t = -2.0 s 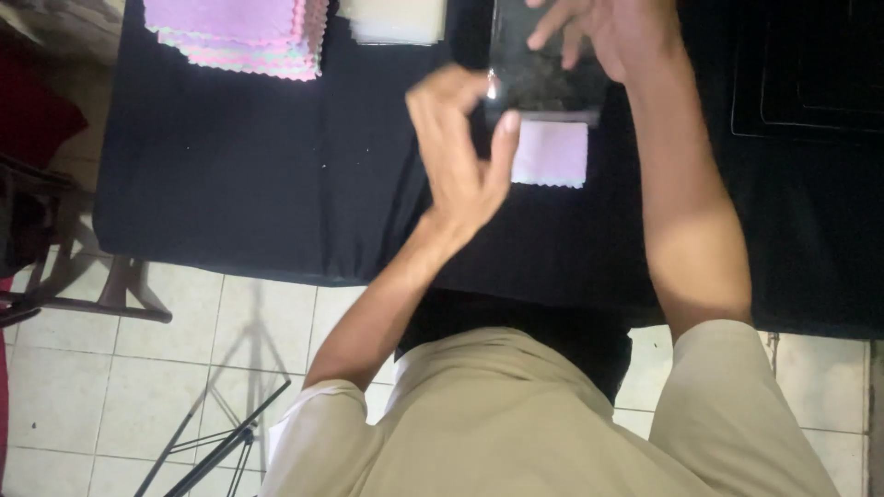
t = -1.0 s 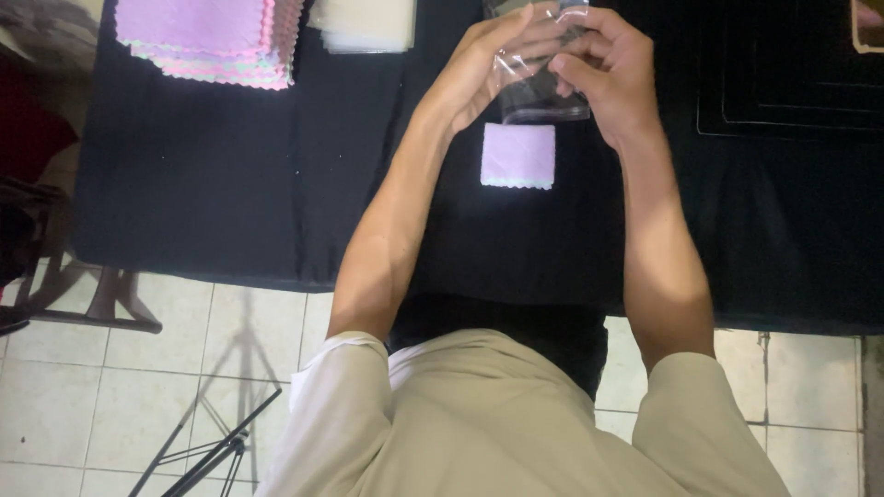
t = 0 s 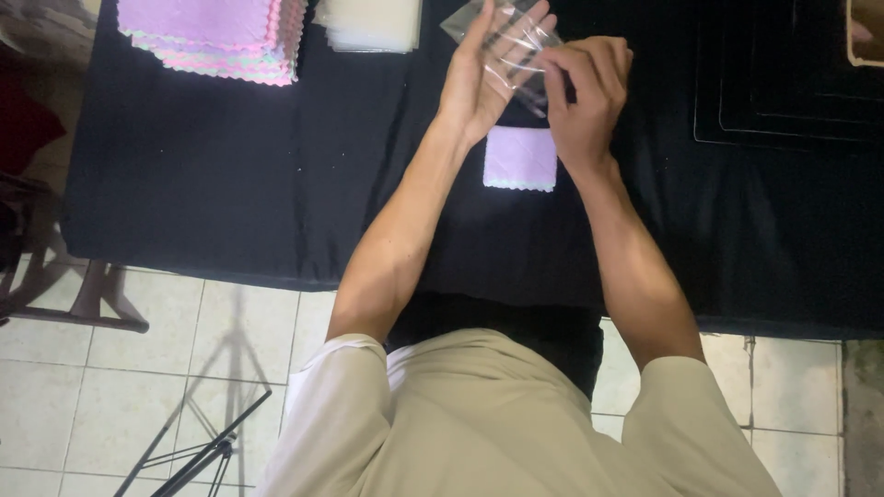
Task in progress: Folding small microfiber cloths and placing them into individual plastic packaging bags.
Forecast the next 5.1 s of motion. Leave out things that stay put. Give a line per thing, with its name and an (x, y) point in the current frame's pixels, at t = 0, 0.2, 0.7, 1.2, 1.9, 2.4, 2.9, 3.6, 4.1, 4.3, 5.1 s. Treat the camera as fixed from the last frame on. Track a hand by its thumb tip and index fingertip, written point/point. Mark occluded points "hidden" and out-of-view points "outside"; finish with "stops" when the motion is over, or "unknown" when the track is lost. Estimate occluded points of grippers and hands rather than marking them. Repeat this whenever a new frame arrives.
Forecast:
clear plastic bag: (508, 48) (507, 49) (489, 51) (479, 48) (476, 54) (481, 48) (482, 45) (476, 58) (470, 52) (477, 57) (479, 50)
lilac microfiber cloth: (519, 159) (519, 159) (519, 159) (519, 159) (519, 159) (519, 159) (519, 159) (519, 159) (524, 164) (531, 151) (518, 89)
left hand: (492, 7)/(524, 0) (478, 7)/outside (444, 4)/(465, 0) (438, 6)/outside (423, 2)/outside (453, 4)/outside (456, 0)/(490, 7) outside (413, 2)/outside outside (425, 6)/(458, 4)
right hand: (546, 52)/(541, 55) (545, 57)/(542, 60) (538, 79)/(524, 85) (535, 91)/(494, 59) (507, 97)/(492, 66) (504, 111)/(485, 52) (504, 116)/(492, 50) (526, 97)/(505, 80) (532, 158)/(536, 147) (541, 143)/(542, 133) (530, 90)/(536, 102)

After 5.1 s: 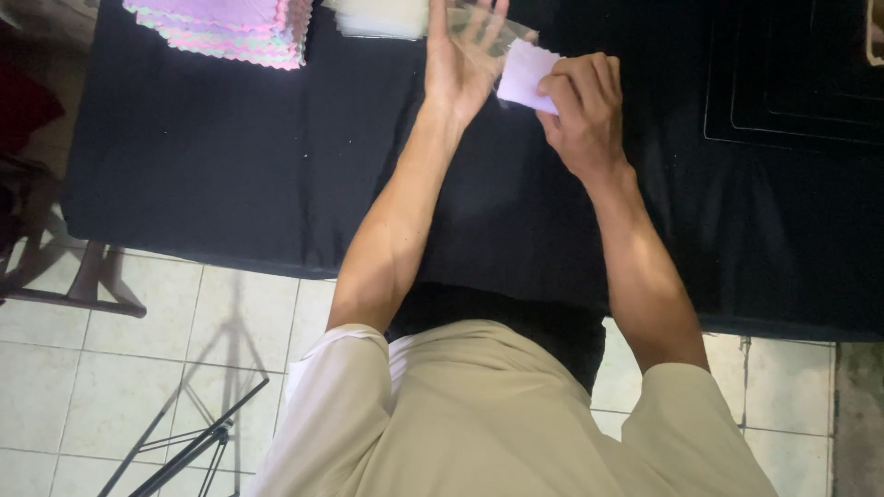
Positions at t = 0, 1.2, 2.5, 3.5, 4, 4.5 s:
clear plastic bag: (489, 39) (489, 47) (511, 43) (511, 44) (505, 42) (490, 44)
lilac microfiber cloth: (532, 77) (486, 55) (506, 42) (509, 39) (501, 34) (489, 34)
left hand: outside outside (491, 6)/(529, 3) (513, 19)/(543, 1) (508, 16)/(541, 7) (472, 8)/(503, 6)
right hand: (541, 80)/(548, 92) (492, 118)/(493, 61) (515, 102)/(504, 55) (514, 95)/(517, 26) (509, 98)/(511, 30) (515, 103)/(506, 49)

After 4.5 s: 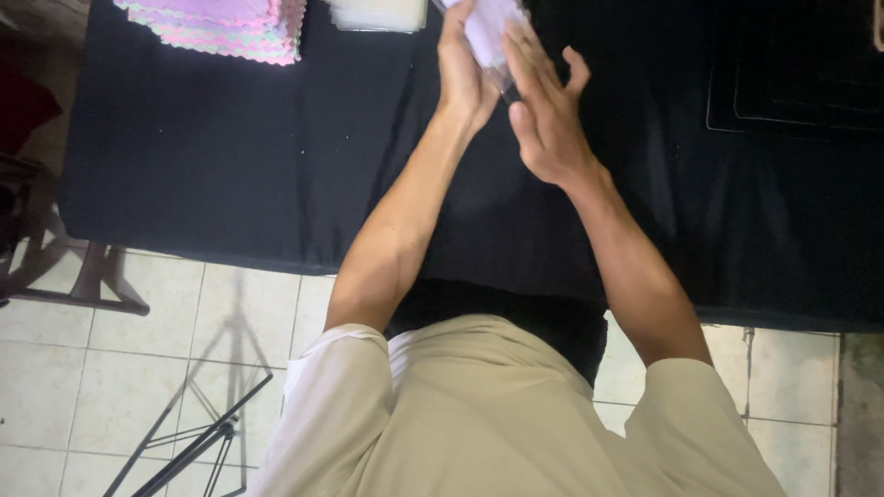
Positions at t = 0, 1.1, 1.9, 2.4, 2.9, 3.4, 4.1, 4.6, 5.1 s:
clear plastic bag: (490, 36) (564, 21) (566, 47) (559, 50) (564, 52) (561, 56) (558, 69) (560, 82) (558, 72)
lilac microfiber cloth: (488, 26) (547, 20) (567, 47) (557, 51) (564, 54) (561, 59) (559, 75) (560, 83) (559, 72)
left hand: outside (524, 19)/outside (551, 24)/(548, 20) (544, 18)/outside (538, 12)/(551, 0) (543, 13)/(551, 4) (542, 29)/(552, 15) (536, 40)/(551, 25) (521, 46)/(545, 22)
right hand: (515, 97)/(506, 40) (675, 25)/outside (622, 22)/(614, 9) (611, 25)/(603, 19) (623, 21)/(615, 19) (616, 24)/(609, 16) (610, 31)/(604, 30) (611, 45)/(612, 31) (605, 49)/(609, 29)

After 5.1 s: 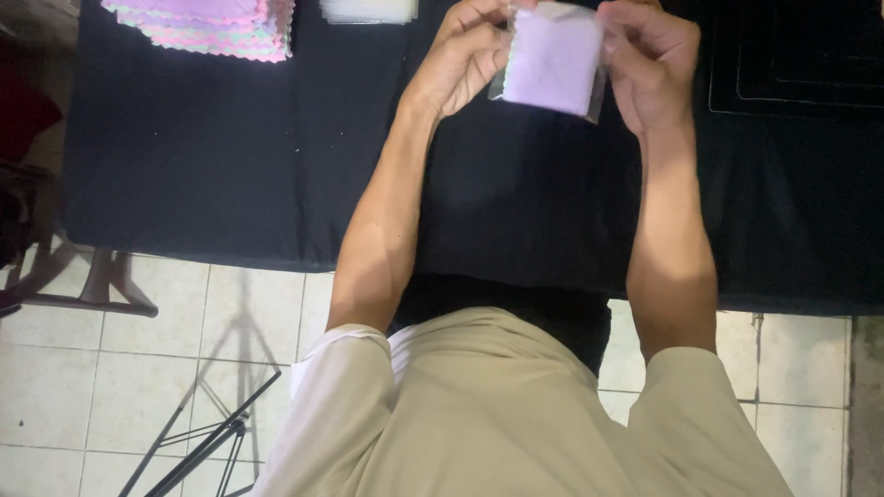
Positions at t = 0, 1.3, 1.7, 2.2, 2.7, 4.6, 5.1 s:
clear plastic bag: (551, 61) (559, 57) (549, 35) (538, 41) (539, 43) hidden hidden
lilac microfiber cloth: (552, 61) (561, 55) (550, 34) (538, 40) (539, 42) hidden hidden
left hand: (512, 35)/(536, 9) (556, 46)/(562, 16) (549, 20)/(552, 9) (551, 22)/(544, 33) (538, 10)/(518, 43) (509, 20)/(512, 33) (513, 25)/(514, 34)
right hand: (599, 35)/(602, 14) (615, 23)/(607, 44) (579, 35)/(571, 17) (560, 37)/(557, 30) (552, 42)/(550, 30) unknown

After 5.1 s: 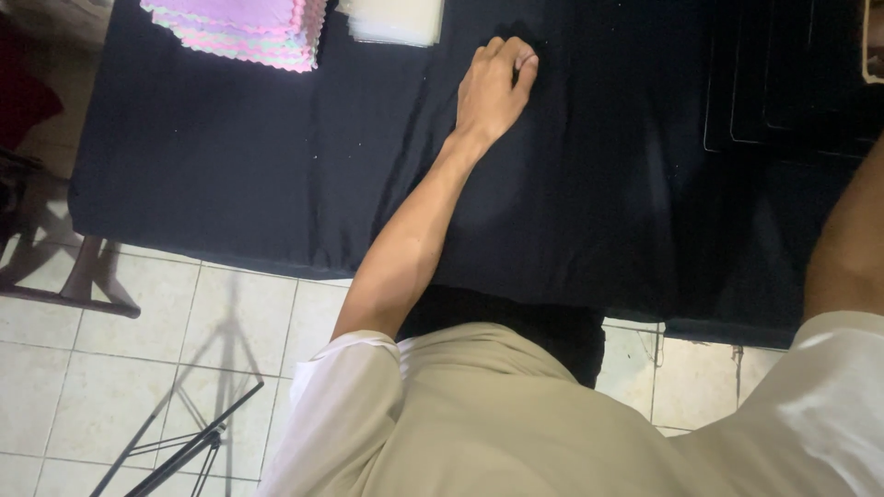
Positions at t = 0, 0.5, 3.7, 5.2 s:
lilac microfiber cloth: (218, 12) (218, 12) (525, 27) (525, 130)
left hand: (528, 61)/(528, 70) (522, 70)/(528, 75) outside (469, 62)/(481, 40)

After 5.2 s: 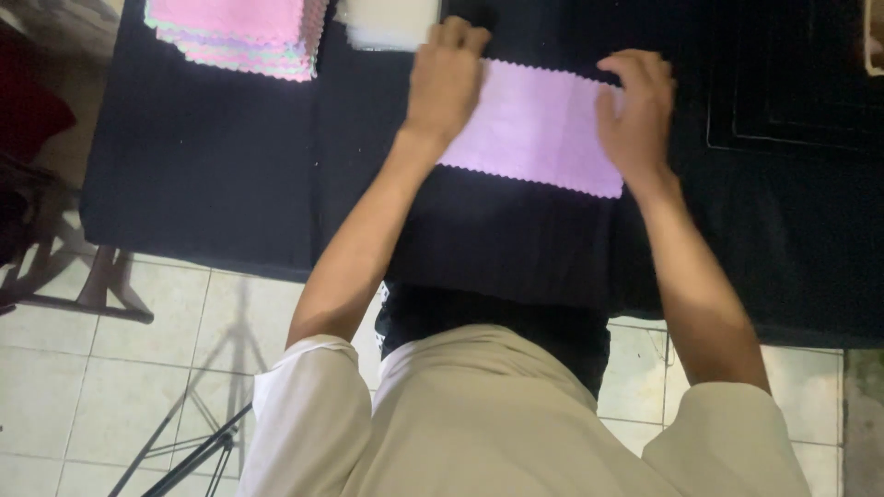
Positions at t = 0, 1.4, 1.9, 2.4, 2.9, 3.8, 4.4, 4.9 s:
left hand: (474, 58)/(486, 35) (524, 110)/(513, 63) (621, 105)/(612, 69) (584, 119)/(562, 71) (514, 99)/(499, 56) (506, 98)/(486, 52) (509, 99)/(487, 54) (490, 72)/(488, 65)
right hand: (608, 89)/(598, 65) (593, 116)/(605, 76) (567, 128)/(603, 77) (588, 123)/(607, 77) (593, 121)/(607, 77) (514, 106)/(529, 64) (589, 109)/(602, 71) (622, 102)/(615, 78)

